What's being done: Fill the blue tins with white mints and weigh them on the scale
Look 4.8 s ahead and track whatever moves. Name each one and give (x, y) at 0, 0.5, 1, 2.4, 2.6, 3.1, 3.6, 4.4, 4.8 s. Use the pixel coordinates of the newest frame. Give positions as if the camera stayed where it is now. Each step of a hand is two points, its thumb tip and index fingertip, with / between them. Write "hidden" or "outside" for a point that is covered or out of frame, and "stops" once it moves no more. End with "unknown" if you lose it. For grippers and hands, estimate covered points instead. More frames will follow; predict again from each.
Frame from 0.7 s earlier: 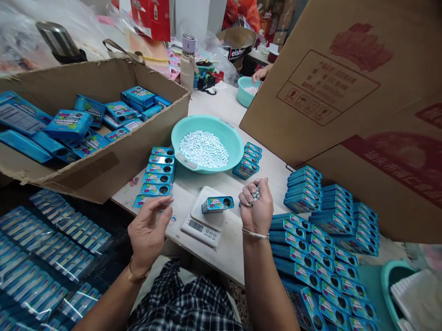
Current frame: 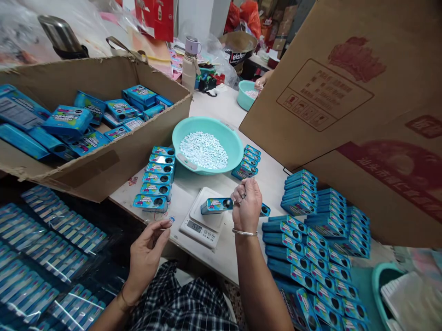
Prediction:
blue mint tin: (218, 205) (218, 205) (224, 205) (246, 174) stops
blue mint tin: (264, 211) (264, 211) (264, 211) (219, 207) stops
handful of white mints: (243, 194) (287, 211) (290, 226) (296, 241) (288, 234) (261, 206) (244, 194) (240, 194) (264, 197)
left hand: (168, 232)/(167, 222) (165, 231)/(165, 222) (221, 214)/(229, 197) (224, 217)/(224, 186) (181, 218)/(126, 173) (146, 233)/(126, 208) (223, 215)/(225, 194) (226, 211)/(225, 200) (215, 209)/(213, 179)
right hand: (253, 177)/(244, 184) (294, 195)/(293, 203) (298, 212)/(295, 218) (306, 226)/(304, 233) (297, 220)/(294, 224) (266, 191)/(264, 196) (254, 176)/(246, 181) (248, 176)/(242, 181) (272, 180)/(266, 186)

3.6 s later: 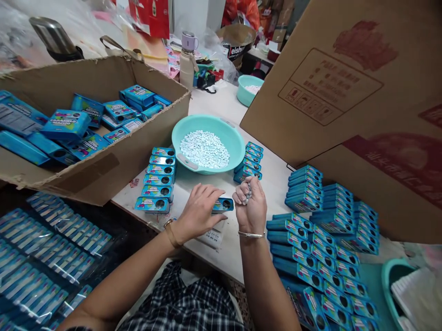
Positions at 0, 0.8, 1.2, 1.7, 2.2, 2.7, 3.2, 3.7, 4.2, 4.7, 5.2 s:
blue mint tin: (221, 205) (221, 205) (219, 205) (219, 205) (219, 205) (229, 205) (221, 204) (249, 181) (246, 179) stops
handful of white mints: (247, 194) (242, 194) (268, 197) (275, 199) (254, 195) (248, 194) (254, 195) (314, 259) (377, 313) outside outside
left hand: (226, 216)/(227, 194) (229, 211)/(227, 200) (218, 211)/(215, 179) (199, 199)/(193, 174) (212, 211)/(212, 187) (242, 205)/(239, 206) (227, 206)/(227, 195) (245, 190)/(253, 186) (301, 201)/(319, 181) (302, 208)/(324, 196) (323, 200)/(325, 191)
right hand: (256, 175)/(249, 181) (251, 175)/(244, 181) (275, 179)/(269, 185) (285, 183)/(278, 189) (266, 178)/(256, 183) (259, 177)/(250, 183) (265, 180)/(260, 184) (326, 242)/(313, 244) (396, 301)/(371, 296) (421, 318)/(399, 313) outside

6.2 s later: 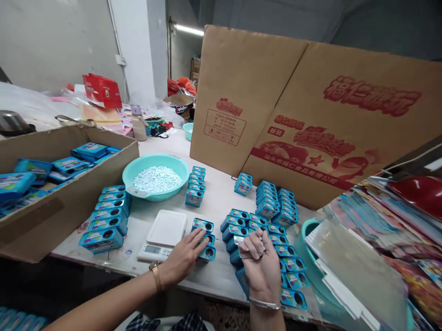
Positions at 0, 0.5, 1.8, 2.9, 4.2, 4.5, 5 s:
blue mint tin: (204, 253) (164, 235) (164, 215) stops
blue mint tin: (207, 239) (194, 241) stops
blue mint tin: (203, 226) (192, 230) stops
handful of white mints: (261, 248) (243, 231) (179, 201) (198, 200) (179, 201) (183, 202) (203, 204)
left hand: (193, 254)/(210, 240) (155, 241)/(169, 226) (164, 225)/(159, 202) (113, 233)/(111, 225) (130, 251)/(132, 245) (130, 253)/(131, 246) (131, 249)/(131, 237)
right hand: (262, 230)/(261, 236) (242, 217)/(243, 221) (184, 187)/(182, 192) (200, 190)/(199, 193) (184, 193)/(180, 197) (189, 192)/(185, 197) (206, 194)/(203, 197)

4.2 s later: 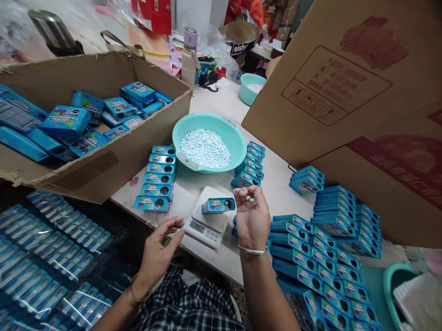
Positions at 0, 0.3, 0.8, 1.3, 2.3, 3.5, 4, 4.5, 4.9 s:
handful of white mints: (250, 197) (254, 199) (281, 211) (279, 213) hidden (249, 153) (251, 192) (253, 194) (284, 213)
left hand: (182, 230)/(181, 221) (181, 231)/(180, 221) (183, 229)/(182, 215) (216, 211)/(221, 198) (169, 226)/(165, 210) (212, 218)/(210, 195) (233, 212)/(233, 198) (231, 213)/(231, 193) (183, 213)/(180, 194)
right hand: (260, 187)/(252, 191) (265, 187)/(259, 192) (288, 197)/(286, 202) (286, 199)/(283, 203) (243, 152)/(236, 154) (251, 138)/(249, 147) (262, 173)/(256, 181) (264, 178)/(263, 188) (294, 194)/(299, 205)

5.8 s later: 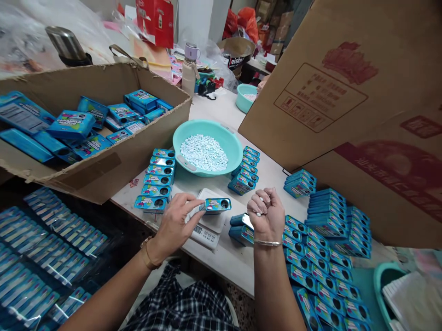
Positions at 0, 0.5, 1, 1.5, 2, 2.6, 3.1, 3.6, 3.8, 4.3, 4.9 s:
blue mint tin: (216, 206) (229, 203) (218, 206) (221, 208) (218, 206) (261, 209) (254, 203) (265, 192) (270, 191) stops
blue mint tin: (242, 235) (242, 235) (242, 235) (242, 235) (242, 235) (242, 235) (242, 235) (242, 235) (242, 235) (242, 235) (249, 247)
handful of white mints: (263, 206) (250, 223) (303, 238) (318, 256) (272, 226) (263, 223) (267, 223) (335, 260) (350, 275) (362, 291) (347, 283)
left hand: (202, 211)/(207, 201) (237, 218)/(241, 215) (169, 196)/(168, 185) (220, 206)/(219, 187) (219, 210)/(218, 198) (262, 212)/(272, 204) (262, 213)/(267, 201) (276, 201)/(272, 181) (280, 197)/(282, 182) (288, 193)/(288, 184) (240, 243)/(261, 244)
right hand: (270, 187)/(271, 195) (256, 201)/(257, 208) (305, 226)/(316, 236) (322, 240)/(334, 252) (279, 212)/(283, 216) (268, 207)/(269, 211) (271, 208)/(273, 212) (338, 242)/(345, 250) (352, 254)/(358, 264) (364, 272)/(374, 283) (348, 260)/(356, 270)

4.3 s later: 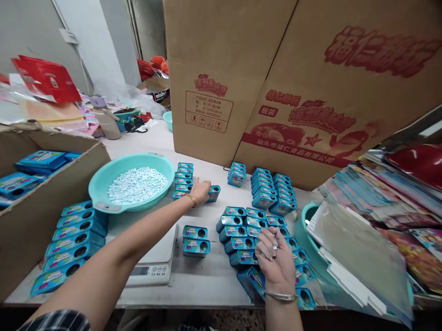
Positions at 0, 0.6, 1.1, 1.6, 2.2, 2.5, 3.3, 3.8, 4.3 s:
blue mint tin: (196, 247) (200, 261) (152, 234) (142, 237) (142, 237) (147, 235) (134, 238) (134, 238) (198, 199)
handful of white mints: (274, 246) (258, 247) (229, 232) (198, 217) (168, 211) (153, 214) (182, 211) (190, 213) (256, 228)
left hand: (217, 191)/(216, 184) (189, 263)/(206, 252) (152, 241)/(157, 220) (49, 292)/(38, 263) (136, 260)/(124, 227) (155, 241)/(150, 223) (74, 269)/(63, 253) (131, 253)/(122, 229) (197, 207)/(200, 196)
right hand: (271, 229)/(278, 234) (255, 227)/(260, 233) (228, 217)/(231, 219) (196, 205)/(198, 205) (169, 193)/(165, 198) (154, 196)/(154, 202) (184, 194)/(180, 198) (193, 195)/(189, 199) (262, 208)/(262, 214)

